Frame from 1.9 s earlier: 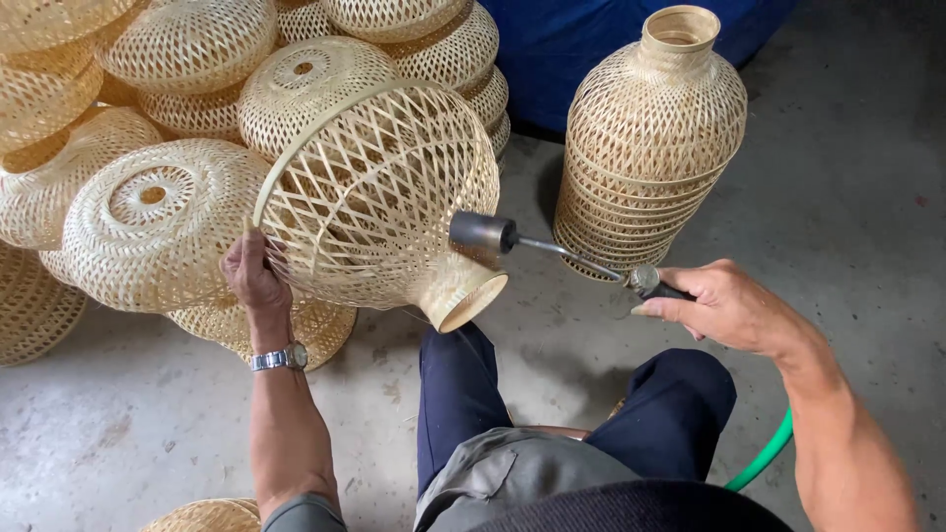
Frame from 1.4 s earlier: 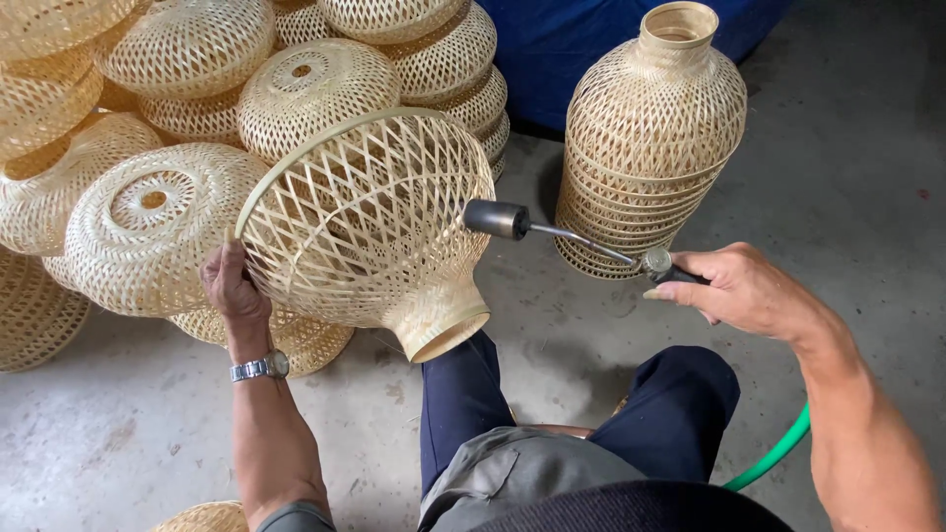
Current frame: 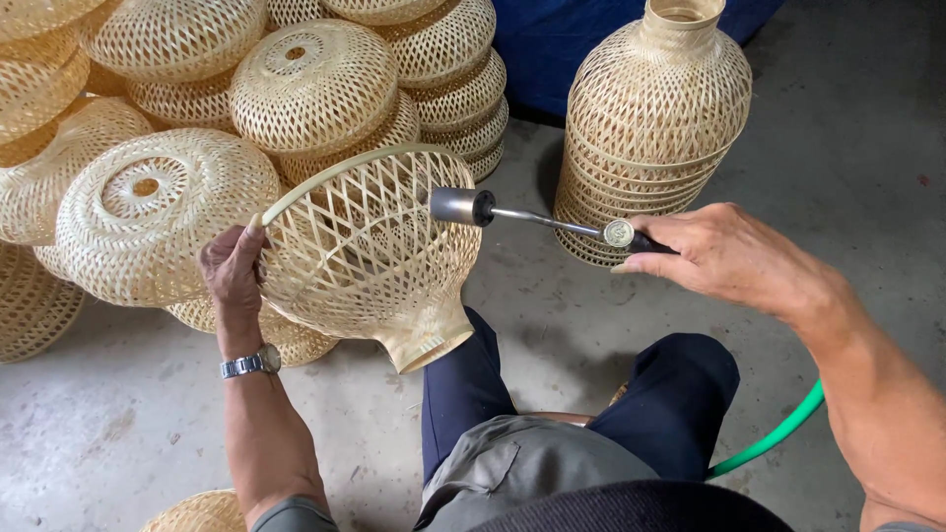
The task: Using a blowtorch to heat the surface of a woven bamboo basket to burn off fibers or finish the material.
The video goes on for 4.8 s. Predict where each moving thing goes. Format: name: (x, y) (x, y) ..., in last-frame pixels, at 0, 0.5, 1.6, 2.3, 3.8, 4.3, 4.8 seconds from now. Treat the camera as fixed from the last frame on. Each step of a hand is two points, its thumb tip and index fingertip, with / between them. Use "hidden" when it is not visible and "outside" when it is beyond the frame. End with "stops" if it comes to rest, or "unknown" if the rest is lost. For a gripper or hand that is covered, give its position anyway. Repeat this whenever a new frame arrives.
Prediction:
woven bamboo lampshade basket: (372, 248) (369, 250) (368, 239) (364, 224) (342, 167) (346, 172) (342, 165)
metal blowtorch with green hose: (550, 223) (546, 252) (573, 229) (598, 212) (556, 242) (541, 229) (503, 234)
left hand: (256, 223)/(266, 244) (254, 222)/(264, 243) (227, 244)/(246, 236) (235, 268)/(255, 246) (247, 263)/(273, 233) (248, 262)/(271, 232) (256, 248)/(274, 224)
right hand: (632, 274)/(630, 232) (621, 292)/(621, 255) (653, 271)/(656, 242) (679, 265)/(681, 250) (620, 295)/(617, 269) (603, 281)/(601, 259) (563, 292)/(565, 268)

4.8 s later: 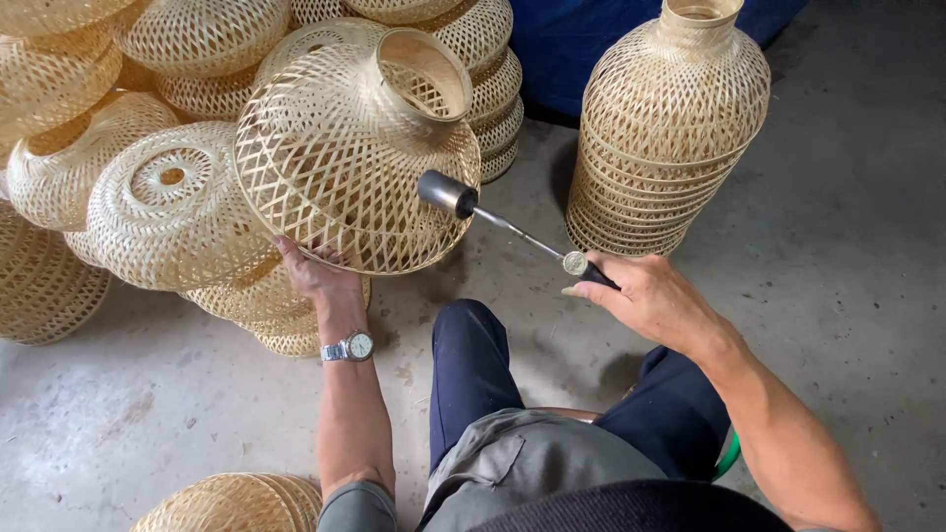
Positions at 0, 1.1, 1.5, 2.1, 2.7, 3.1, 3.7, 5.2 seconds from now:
woven bamboo lampshade basket: (359, 160) (397, 164) (409, 170) (419, 183) (376, 181) (368, 188) (402, 207) (559, 317)
metal blowtorch with green hose: (517, 232) (521, 201) (523, 214) (553, 221) (595, 230) (601, 255) (594, 182) (542, 171)
left hand: (274, 239)/(291, 216) (332, 234)/(354, 262) (335, 232)/(351, 246) (327, 235)/(343, 243) (270, 239)/(295, 253) (262, 259)/(286, 272) (295, 270)/(312, 252) (502, 335)/(452, 285)
right hand: (576, 292)/(578, 268) (579, 267)/(579, 244) (589, 277)/(588, 244) (618, 279)/(616, 260) (664, 287)/(666, 274) (661, 307)/(679, 323) (628, 272)/(644, 263) (580, 248)/(597, 245)

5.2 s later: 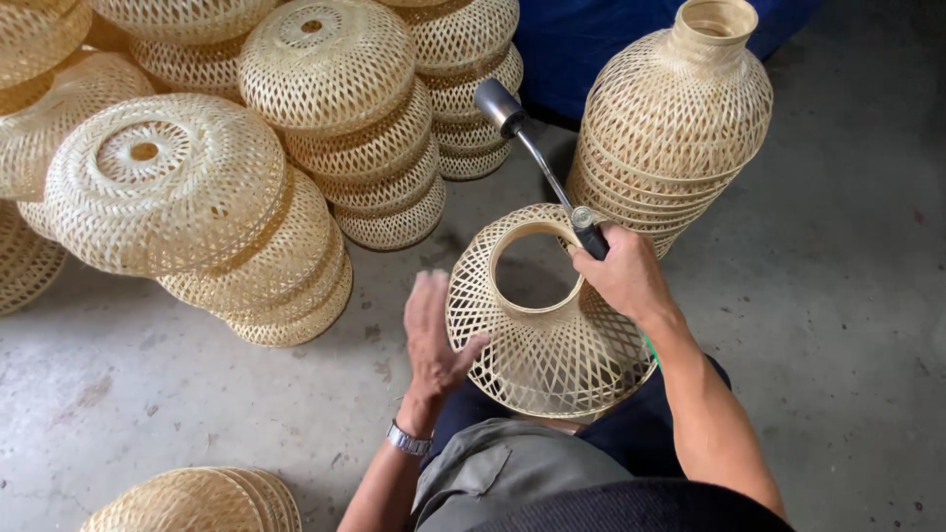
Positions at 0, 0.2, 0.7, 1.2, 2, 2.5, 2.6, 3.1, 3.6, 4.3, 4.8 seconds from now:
woven bamboo lampshade basket: (550, 318) (565, 305) (431, 212) (407, 216) (411, 214) (446, 232) (446, 233) (400, 247) (385, 218) (336, 198) (359, 200)
metal blowtorch with green hose: (544, 168) (529, 175) (653, 179) (545, 193) (549, 179) (488, 166) (464, 176) (560, 181) (589, 227) (573, 251) (578, 234)
left hand: (491, 332)/(444, 278) (545, 338)/(531, 306) (329, 248)/(338, 252) (326, 271)/(347, 267) (358, 269)/(369, 254) (370, 268)/(381, 253) (372, 269)/(383, 255) (368, 270)/(379, 261) (329, 247)/(341, 223) (288, 214)/(290, 191) (303, 238)/(312, 231)
right hand: (576, 250)/(592, 247) (565, 255)/(587, 260) (663, 276)/(672, 264) (581, 270)/(592, 245) (590, 270)/(594, 242) (539, 260)/(544, 242) (529, 269)/(534, 243) (611, 277)/(620, 243) (643, 299)/(653, 278) (641, 314)/(653, 312) (639, 290)/(660, 266)

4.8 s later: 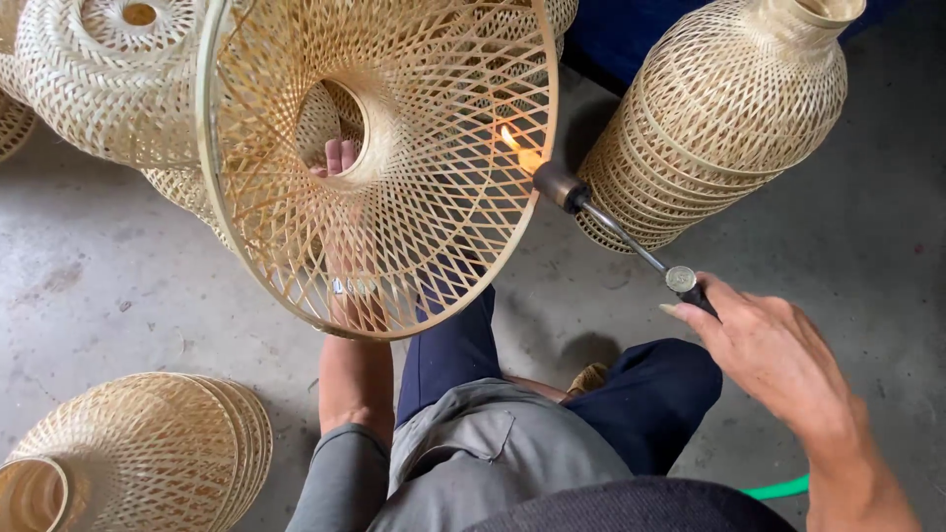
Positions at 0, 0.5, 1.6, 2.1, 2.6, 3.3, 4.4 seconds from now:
woven bamboo lampshade basket: (377, 148) (372, 155) (486, 164) (538, 213) (545, 245) (538, 252) (527, 236)
metal blowtorch with green hose: (621, 235) (615, 231) (557, 299) (545, 258) (559, 232) (605, 191) (581, 222)
left hand: (309, 178)/(321, 172) (306, 201)/(312, 184) (396, 215)/(410, 196) (443, 255)/(459, 246) (475, 279)/(484, 255) (484, 295)/(484, 262) (461, 275)/(465, 248)
right hand: (675, 307)/(700, 286) (671, 307)/(697, 276) (644, 349)/(648, 346) (622, 322)/(618, 315) (617, 300)/(627, 293) (642, 270)/(651, 275) (615, 284)/(631, 292)

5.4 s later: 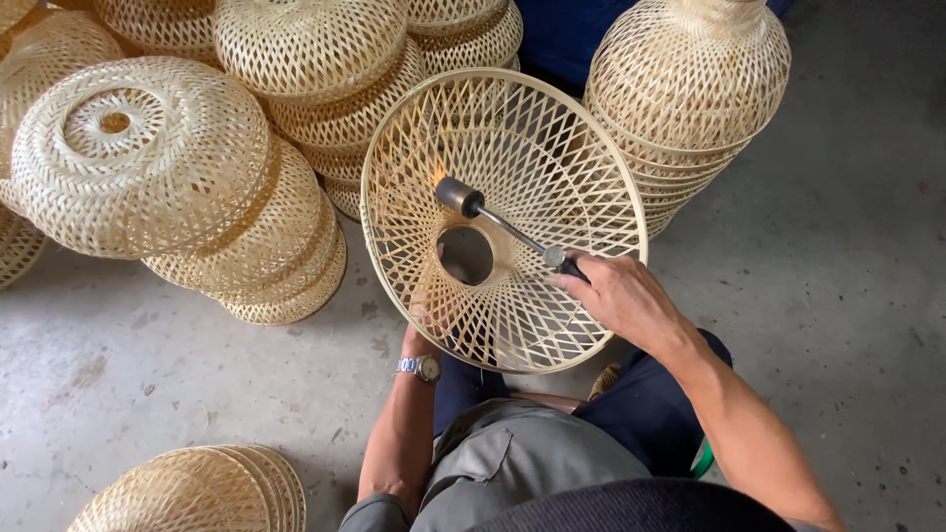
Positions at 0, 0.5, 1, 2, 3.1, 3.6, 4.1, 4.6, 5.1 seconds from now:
woven bamboo lampshade basket: (501, 222) (484, 209) (464, 202) (423, 171) (401, 197) (408, 198) (427, 210) (402, 211) (417, 213)
metal blowtorch with green hose: (511, 231) (548, 198) (545, 215) (573, 235) (561, 241) (516, 246) (483, 243) (515, 286) (499, 306)
left hand: (431, 270)/(437, 244) (428, 273)/(427, 245) (406, 267)/(405, 240) (350, 232)/(359, 224) (357, 282)/(367, 274) (367, 293)/(377, 286) (385, 299)/(395, 291) (394, 317)/(403, 309) (401, 348)/(411, 341)
right hand: (558, 280)/(575, 277) (586, 256)/(599, 249) (587, 270)/(600, 270) (614, 289)/(643, 295) (609, 297)/(625, 272) (572, 292)/(587, 268) (542, 291)/(559, 262) (577, 325)/(585, 293) (564, 342)/(569, 314)

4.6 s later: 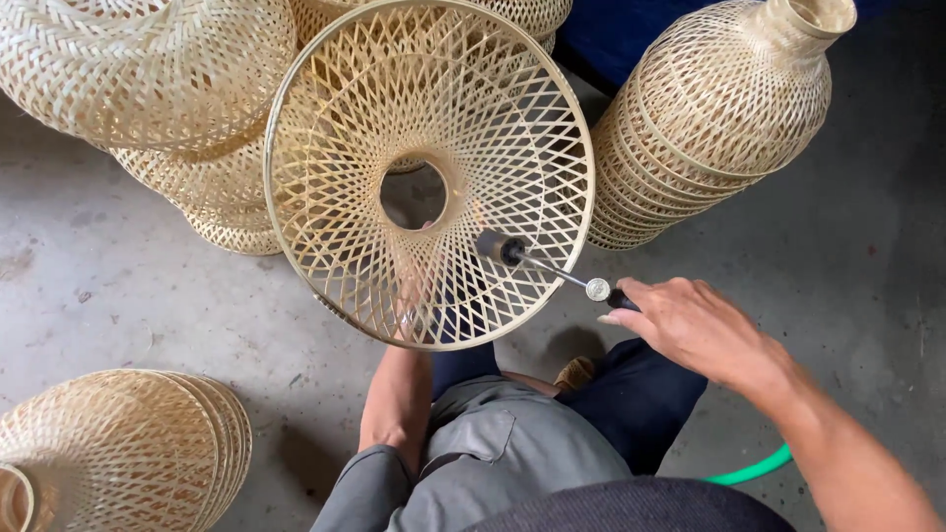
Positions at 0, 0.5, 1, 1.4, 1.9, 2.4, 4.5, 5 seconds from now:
woven bamboo lampshade basket: (429, 174) (444, 180) (470, 193) (484, 193) (490, 214) (462, 201) (483, 209) (465, 183)
metal blowtorch with green hose: (554, 270) (537, 285) (496, 279) (494, 283) (528, 232) (576, 252) (569, 248) (538, 273)
left hand: (395, 279)/(406, 273) (396, 312)/(407, 307) (393, 314)/(405, 309) (390, 311)/(402, 308) (385, 300)/(399, 297) (399, 281)/(412, 280) (360, 190)/(377, 199) (343, 191)/(357, 190)
right hand: (611, 319)/(620, 290) (600, 332)/(603, 307) (567, 327)/(558, 301) (560, 327)/(560, 297) (581, 294)/(579, 277) (616, 312)/(626, 307) (615, 315)/(623, 285) (588, 329)/(589, 315)

